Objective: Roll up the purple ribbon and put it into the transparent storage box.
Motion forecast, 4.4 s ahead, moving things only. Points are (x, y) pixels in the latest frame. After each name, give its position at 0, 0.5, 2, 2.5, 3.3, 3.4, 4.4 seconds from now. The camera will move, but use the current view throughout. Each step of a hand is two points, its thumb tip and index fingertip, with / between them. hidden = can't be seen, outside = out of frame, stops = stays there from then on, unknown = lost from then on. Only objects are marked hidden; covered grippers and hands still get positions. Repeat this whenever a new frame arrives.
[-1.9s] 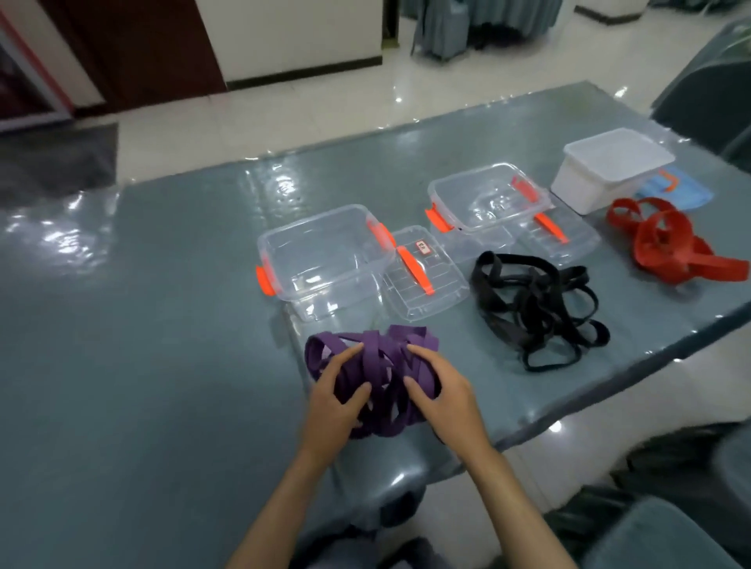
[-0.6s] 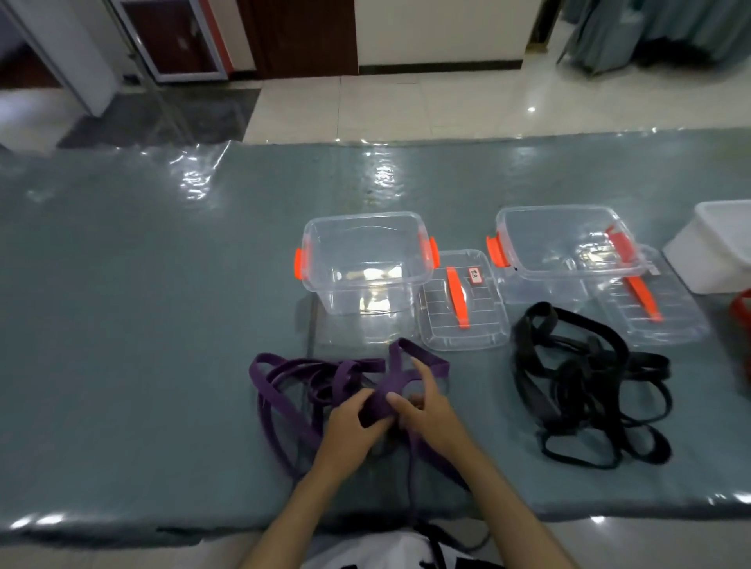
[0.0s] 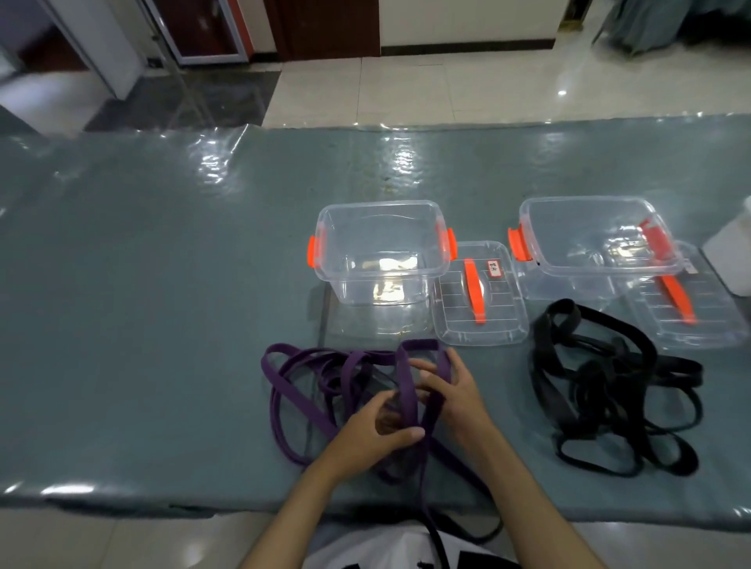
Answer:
purple ribbon: (408, 389) (411, 412) (315, 378) (330, 384) (335, 344) (331, 344) (357, 338)
purple ribbon: (323, 387) (323, 387) (355, 397) (348, 386) stops
left hand: (424, 434)/(410, 396) (419, 432)/(412, 404) (310, 388)/(287, 346) (321, 416)/(323, 384) (325, 330)/(343, 321) (331, 323)/(347, 322) (369, 351)/(360, 305)
right hand: (418, 379)/(430, 354) (426, 373)/(430, 351) (372, 415)/(382, 384) (350, 359)/(369, 339) (340, 319)/(340, 326) (333, 325)/(336, 331) (377, 317)/(373, 304)

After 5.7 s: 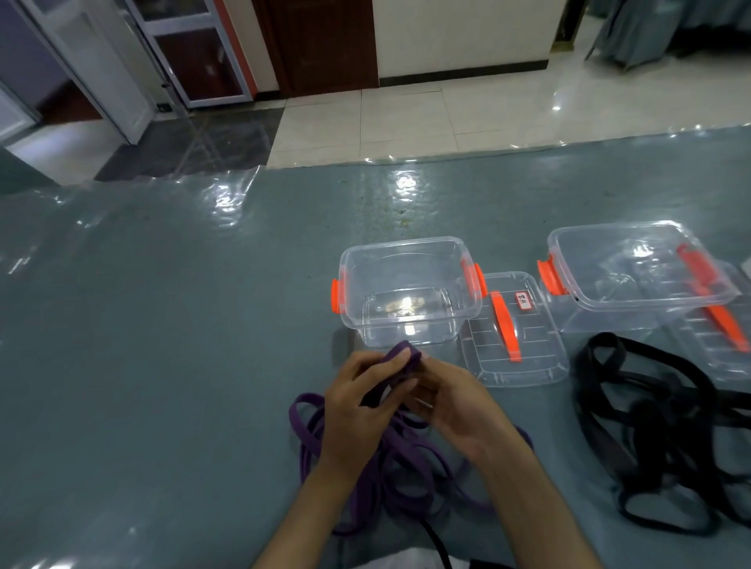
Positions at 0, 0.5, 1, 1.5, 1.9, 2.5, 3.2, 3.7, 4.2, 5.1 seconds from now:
purple ribbon: (397, 370) (396, 364) (389, 350) (417, 353) (412, 352) (406, 340) (406, 333) (420, 337) (415, 355) (419, 344)
left hand: (408, 380)/(401, 349) (403, 369)/(403, 344) (389, 348)/(387, 335) (406, 357)/(408, 326) (414, 369)/(403, 346) (396, 344)/(387, 331) (405, 346)/(389, 330) (418, 356)/(412, 315) (409, 360)/(398, 340) (395, 355)/(401, 321)
right hand: (413, 358)/(392, 360) (420, 355)/(414, 330) (407, 358)/(414, 355) (424, 364)/(421, 334) (427, 355)/(422, 335) (424, 349)/(431, 339) (426, 337)/(426, 323) (442, 335)/(445, 322) (427, 353)/(425, 327) (425, 364)/(439, 335)

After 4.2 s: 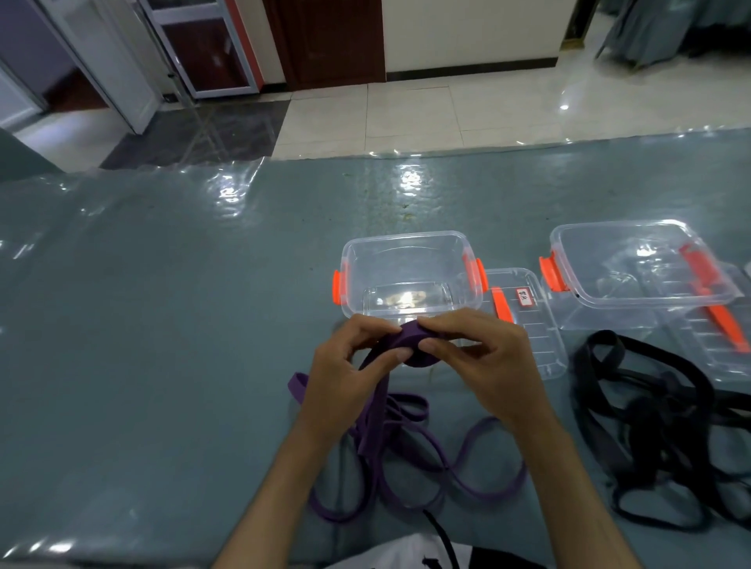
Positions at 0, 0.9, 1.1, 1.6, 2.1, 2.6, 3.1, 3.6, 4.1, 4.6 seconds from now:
purple ribbon: (413, 344) (417, 333) (415, 345) (420, 340) (413, 341) (417, 336) (414, 332) (408, 337) (411, 337) (415, 327)
left hand: (407, 349)/(396, 329) (393, 343)/(400, 309) (401, 343)/(400, 319) (407, 344)/(393, 323) (397, 347)/(387, 325) (403, 341)/(390, 320) (398, 342)/(392, 311) (405, 345)/(397, 314) (409, 346)/(392, 314) (408, 331)/(398, 294)
right hand: (425, 342)/(423, 316) (422, 353)/(438, 324) (426, 340)/(440, 332) (438, 332)/(448, 324) (421, 343)/(433, 322) (426, 329)/(433, 304) (425, 333)/(438, 319) (421, 339)/(420, 321) (424, 333)/(442, 320) (429, 327)/(443, 300)

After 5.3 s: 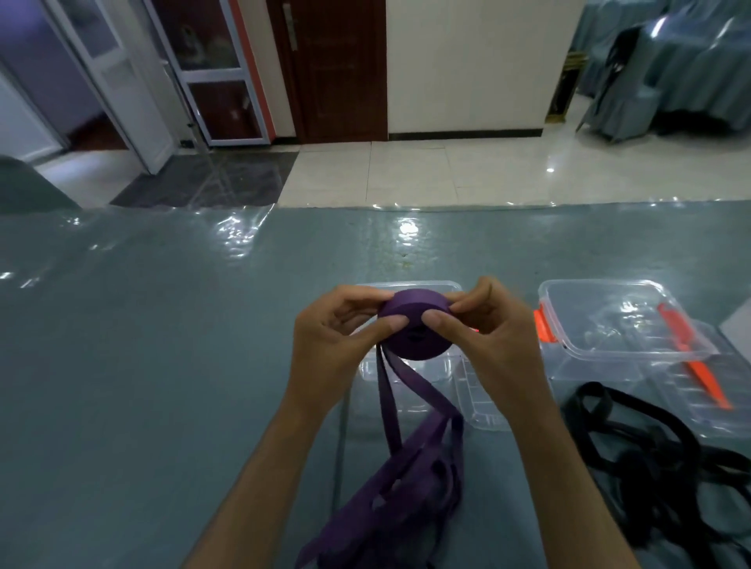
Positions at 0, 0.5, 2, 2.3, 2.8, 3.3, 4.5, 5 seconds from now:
purple ribbon: (417, 324) (431, 329) (414, 328) (416, 328) (427, 346) (438, 375) (397, 414) (280, 458)
left hand: (400, 320)/(388, 294) (403, 322)/(396, 302) (393, 325)/(380, 304) (396, 320)/(381, 301) (404, 345)/(401, 308) (424, 358)/(411, 339) (365, 394)/(370, 370) (256, 434)/(260, 413)
right hand: (428, 318)/(455, 313) (448, 319)/(467, 303) (441, 314)/(459, 313) (446, 317)/(463, 322) (441, 340)/(464, 328) (449, 367)/(467, 341) (413, 435)/(421, 381) (310, 445)/(304, 404)

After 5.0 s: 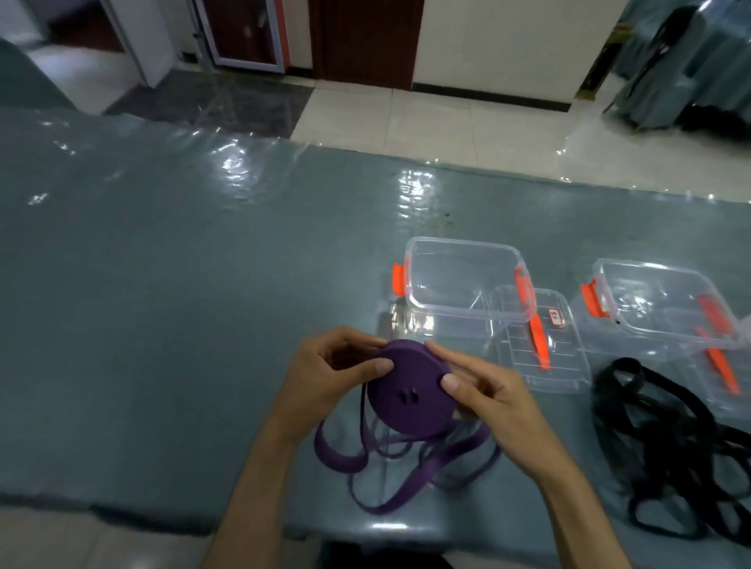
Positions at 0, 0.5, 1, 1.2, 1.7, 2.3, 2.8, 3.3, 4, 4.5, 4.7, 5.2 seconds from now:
purple ribbon: (411, 389) (377, 448) (389, 477) (425, 469) (562, 464) (656, 500) (591, 436) (531, 344) (481, 272) (458, 298) (453, 304) (454, 298)
left hand: (388, 365)/(384, 347) (366, 414)/(350, 394) (383, 444)/(379, 421) (396, 454)/(413, 408) (542, 452)/(536, 417) (639, 481)/(616, 448) (576, 416)/(543, 394) (507, 339)/(493, 325) (465, 263)/(456, 256) (446, 291)/(436, 284) (442, 303)/(433, 291) (435, 293)/(430, 288)
right hand: (445, 380)/(431, 343) (388, 426)/(393, 410) (411, 446)/(401, 414) (450, 446)/(440, 420) (598, 472)/(610, 453) (694, 495)/(688, 442) (620, 445)/(630, 412) (553, 346)/(566, 330) (485, 267)/(503, 269) (467, 295)/(471, 294) (458, 296)/(463, 298) (466, 287)/(470, 290)

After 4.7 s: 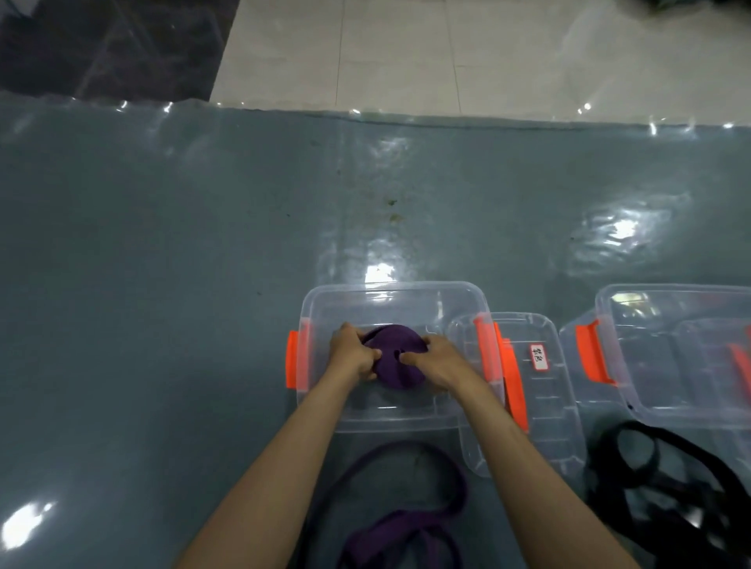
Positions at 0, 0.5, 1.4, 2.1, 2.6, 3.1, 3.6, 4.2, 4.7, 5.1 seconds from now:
purple ribbon: (395, 357) (394, 352) (394, 414) stops
purple ribbon: (397, 528) (397, 528) (376, 565) outside outside outside outside outside outside outside
left hand: (380, 357)/(366, 341) (369, 347)/(362, 336) outside/(291, 532) outside outside outside outside outside outside outside
right hand: (398, 356)/(408, 350) (405, 350)/(413, 347) outside/(432, 532) (428, 568)/(421, 551) outside outside/(420, 559) outside outside outside outside

